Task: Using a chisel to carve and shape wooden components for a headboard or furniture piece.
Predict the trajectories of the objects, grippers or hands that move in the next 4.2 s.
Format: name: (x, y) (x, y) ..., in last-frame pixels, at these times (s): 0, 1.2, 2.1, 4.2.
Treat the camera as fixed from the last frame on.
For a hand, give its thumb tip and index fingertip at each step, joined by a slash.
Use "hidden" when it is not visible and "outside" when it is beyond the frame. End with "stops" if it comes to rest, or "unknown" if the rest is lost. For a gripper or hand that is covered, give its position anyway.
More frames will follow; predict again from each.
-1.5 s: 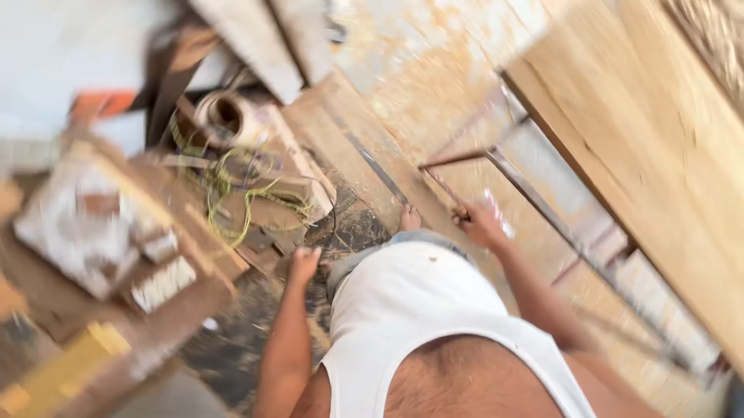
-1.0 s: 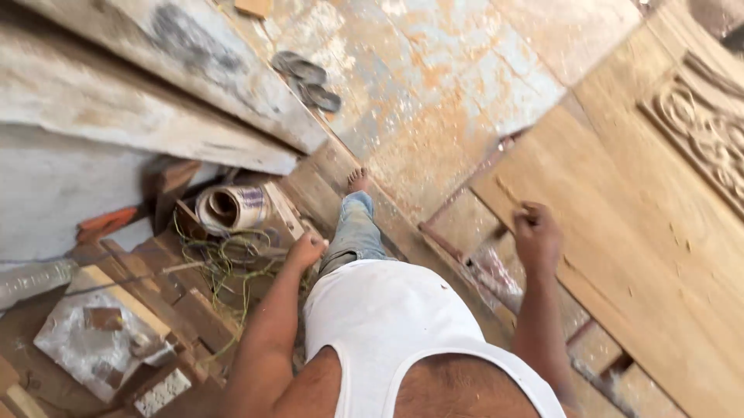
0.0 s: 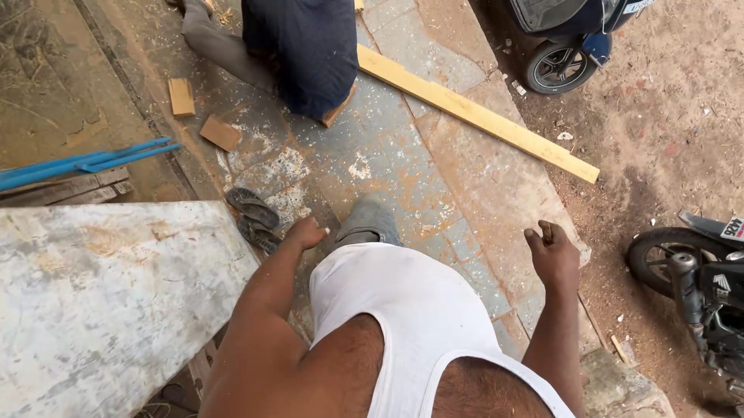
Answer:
small brown wooden marking tool: (546, 233) outside outside hidden
left hand: (328, 231)/(315, 227) outside (372, 27)/(372, 36) outside
right hand: (528, 232)/(546, 228) outside outside outside

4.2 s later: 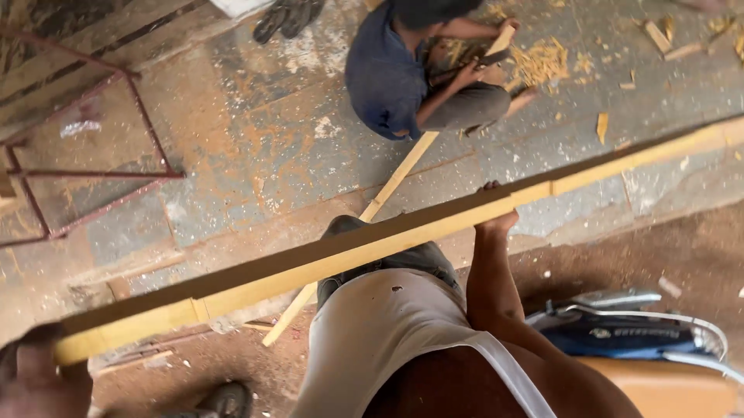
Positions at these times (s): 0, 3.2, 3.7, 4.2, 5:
long notched wooden beam: (395, 236) outside outside outside outside
left hand: (57, 333)/(55, 328) outside outside (12, 97)/(45, 92) outside

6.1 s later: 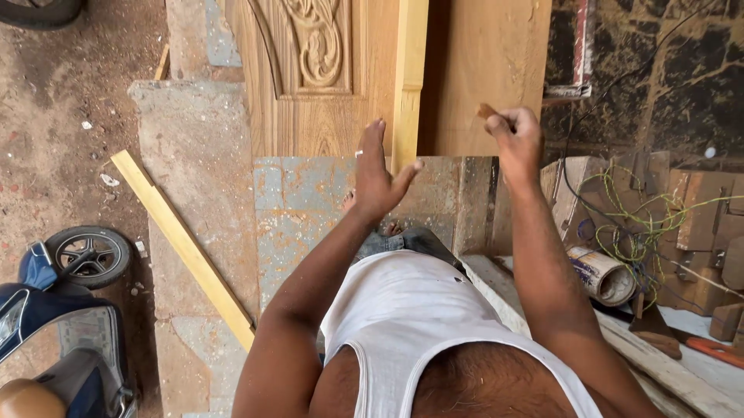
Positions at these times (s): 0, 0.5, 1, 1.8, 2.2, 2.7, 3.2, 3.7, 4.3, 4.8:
long notched wooden beam: (409, 75) outside (420, 82) (437, 64) (435, 61) (426, 38) outside outside outside outside
small brown wooden marking tool: (491, 115) (552, 108) outside outside outside outside outside outside outside outside
left hand: (424, 165)/(381, 119) (416, 59)/(398, 40) (445, 133)/(412, 110) (452, 85)/(418, 47) (449, 85)/(417, 46) (446, 89)/(417, 53) (496, 4)/outside outside outside outside
right hand: (486, 115)/(493, 117) (532, 114)/(539, 107) (501, 13)/(507, 8) outside outside outside outside outside outside outside

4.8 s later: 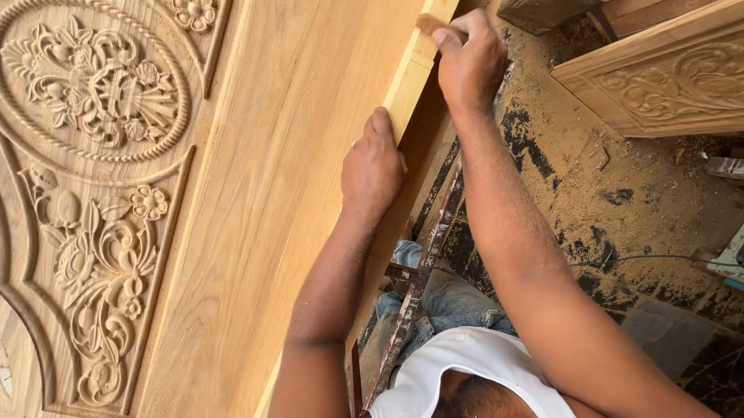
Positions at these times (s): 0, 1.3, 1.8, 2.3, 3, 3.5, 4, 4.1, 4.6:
long notched wooden beam: (401, 99) (335, 226) (280, 374) (244, 398) (208, 417) outside outside outside outside
small brown wooden marking tool: (437, 27) (296, 127) (301, 228) hidden hidden hidden hidden hidden hidden
left hand: (391, 150)/(380, 124) (383, 151)/(371, 138) (362, 386)/(334, 387) outside outside outside outside outside outside
right hand: (443, 23)/(454, 26) (302, 121)/(315, 88) (334, 338)/(294, 326) (271, 377)/(249, 373) (249, 396)/(216, 376) outside outside outside outside

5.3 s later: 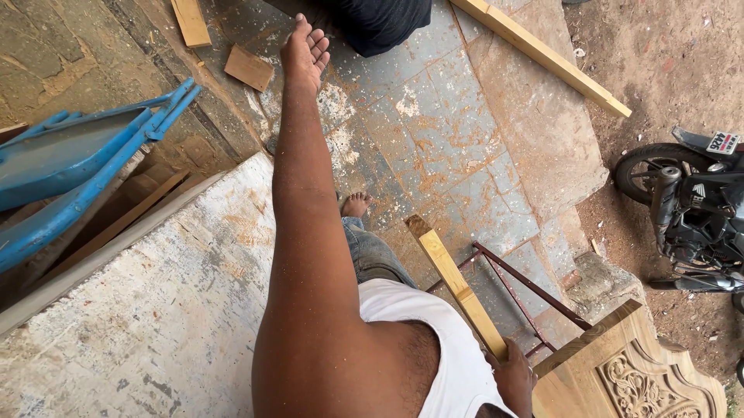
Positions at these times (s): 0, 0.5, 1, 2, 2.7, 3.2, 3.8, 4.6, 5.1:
long notched wooden beam: (463, 293) (463, 291) (461, 294) (463, 299) (460, 301) (463, 294) (497, 267) hidden hidden
chisel with green collar: hidden hidden hidden hidden hidden hidden (317, 73) (311, 25) outside
left hand: (299, 19)/(309, 26) (325, 136)/(327, 146) (350, 148)/(350, 156) (314, 82)/(331, 93) (255, 24)/(280, 20) (255, 32)/(282, 34) (323, 54)/(321, 62) (315, 7)/(308, 14) outside/(269, 7)
right hand: (486, 354)/(505, 340) (486, 352)/(505, 338) (486, 357)/(505, 343) (486, 364)/(510, 351) (486, 372)/(515, 362) (492, 361)/(509, 345) (513, 339)/(528, 335) unknown

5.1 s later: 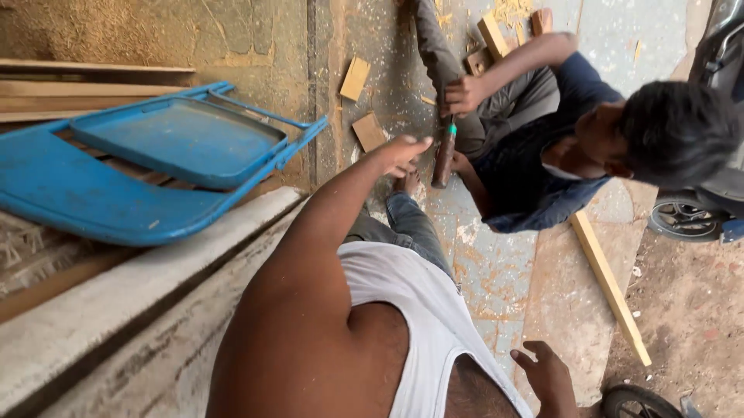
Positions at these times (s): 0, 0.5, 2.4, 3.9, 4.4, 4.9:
long notched wooden beam: hidden hidden hidden (441, 413) outside outside
wide chisel with green collar: hidden hidden outside (341, 361) outside outside
left hand: (428, 141)/(418, 150) (271, 111)/(259, 120) unknown
right hand: (513, 352)/(529, 345) outside outside (325, 315)/(334, 330) outside outside

